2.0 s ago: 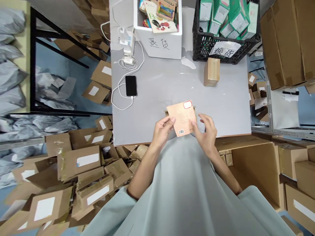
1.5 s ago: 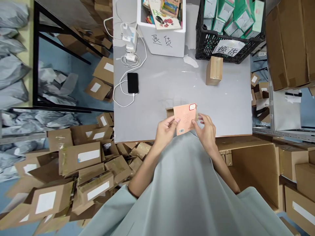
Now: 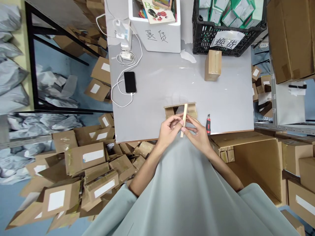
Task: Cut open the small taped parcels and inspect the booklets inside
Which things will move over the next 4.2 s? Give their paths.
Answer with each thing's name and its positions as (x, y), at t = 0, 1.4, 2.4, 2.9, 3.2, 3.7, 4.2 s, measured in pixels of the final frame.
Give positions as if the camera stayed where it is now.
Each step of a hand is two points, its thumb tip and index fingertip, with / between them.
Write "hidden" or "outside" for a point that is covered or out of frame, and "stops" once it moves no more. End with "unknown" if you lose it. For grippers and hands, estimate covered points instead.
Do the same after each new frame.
small peach-covered booklet: (184, 120) (188, 117) (194, 123) (183, 122) (167, 123) (148, 123) (146, 119)
left hand: (185, 120)/(182, 122) (185, 118)/(183, 119) (192, 125)/(188, 127) (172, 126)/(172, 124) (145, 127)/(150, 125) (115, 127)/(128, 125) (119, 122)/(131, 121)
right hand: (180, 129)/(183, 113) (193, 119)/(187, 118) (209, 119)/(201, 125) (196, 122)/(188, 124) (173, 126)/(169, 124) (150, 125)/(149, 127) (134, 123)/(138, 121)

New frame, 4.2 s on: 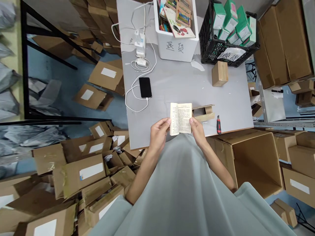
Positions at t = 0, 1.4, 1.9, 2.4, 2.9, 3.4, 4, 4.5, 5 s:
small peach-covered booklet: (181, 119) (178, 118) (180, 115) (186, 117) (181, 108) (174, 73) outside stops
opened small cardboard box: (202, 114) (202, 114) (202, 114) (202, 114) (202, 114) (202, 114) (202, 114) (187, 116) (114, 144)
left hand: (172, 119)/(173, 119) (191, 110)/(192, 110) (190, 110)/(197, 113) (192, 116)/(188, 113) (188, 109)/(184, 103) (173, 29)/(162, 10) (185, 117)/(183, 120) (175, 118)/(172, 116) (97, 166)/(92, 160)
right hand: (189, 118)/(181, 119) (196, 120)/(191, 115) (195, 121)/(190, 120) (204, 115)/(198, 115) (201, 108)/(196, 107) (204, 48)/(196, 49) (218, 112)/(214, 114) (204, 111)/(201, 110) (138, 135)/(142, 124)

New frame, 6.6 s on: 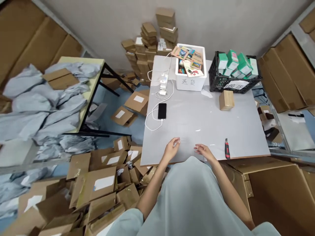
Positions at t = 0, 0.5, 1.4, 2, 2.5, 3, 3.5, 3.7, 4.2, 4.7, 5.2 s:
left hand: (179, 142)/(180, 139) (198, 149)/(196, 148) (230, 163)/(225, 162) (254, 233)/(247, 235) (266, 230)/(257, 229) (250, 207)/(245, 208) (247, 205)/(242, 206) (249, 209)/(243, 209) (262, 179)/(254, 177) (265, 169)/(260, 167) (265, 168)/(260, 167)
right hand: (195, 146)/(194, 146) (211, 146)/(210, 146) (218, 159)/(217, 154) (240, 220)/(240, 209) (251, 218)/(252, 207) (247, 208)/(243, 204) (245, 207)/(241, 206) (246, 210)/(242, 210) (245, 211)/(241, 212) (252, 210)/(248, 208) outside

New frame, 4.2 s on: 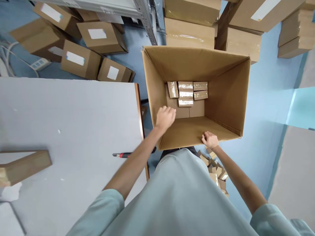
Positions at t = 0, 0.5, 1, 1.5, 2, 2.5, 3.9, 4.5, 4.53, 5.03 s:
left hand: (175, 111)/(174, 115) (164, 97)/(164, 100) (164, 97)/(162, 101) (161, 97)/(160, 101) stops
right hand: (203, 135)/(203, 137) (202, 130)/(202, 129) (230, 109)/(230, 100) (232, 109)/(231, 104) stops

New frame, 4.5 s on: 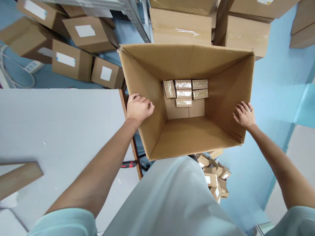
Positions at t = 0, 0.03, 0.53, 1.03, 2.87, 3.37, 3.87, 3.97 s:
small taped cardboard parcel: (184, 103) (184, 103) (184, 103) (184, 103) (183, 103) (184, 105) (191, 116) (194, 120)
small taped cardboard parcel: (184, 94) (184, 94) (184, 94) (184, 94) (184, 94) (183, 95) (190, 103) (192, 104)
left hand: (153, 106)/(152, 108) (153, 106)/(152, 108) (152, 105)/(152, 108) (154, 107)/(153, 108) (176, 100)/(176, 96) (177, 101)/(177, 98) unknown
right hand: (234, 115)/(233, 108) (234, 115)/(233, 108) (234, 115)/(233, 107) (233, 114)/(234, 108) (186, 99)/(187, 95) (187, 101)/(188, 98) (195, 110)/(197, 106) (197, 115)/(200, 108)

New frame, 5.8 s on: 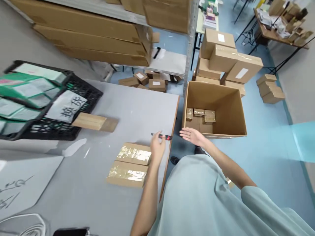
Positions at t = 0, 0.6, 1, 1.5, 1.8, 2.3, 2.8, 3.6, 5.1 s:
left hand: (162, 136)/(162, 131) (207, 127)/(207, 129) (205, 130)/(204, 133) stops
right hand: (185, 129)/(183, 130) (217, 130)/(218, 131) (216, 131)/(216, 134) (216, 132)/(216, 135) (216, 131)/(216, 135) (216, 131)/(216, 135) (216, 131)/(216, 135) (216, 131)/(216, 136) (205, 122)/(205, 115)

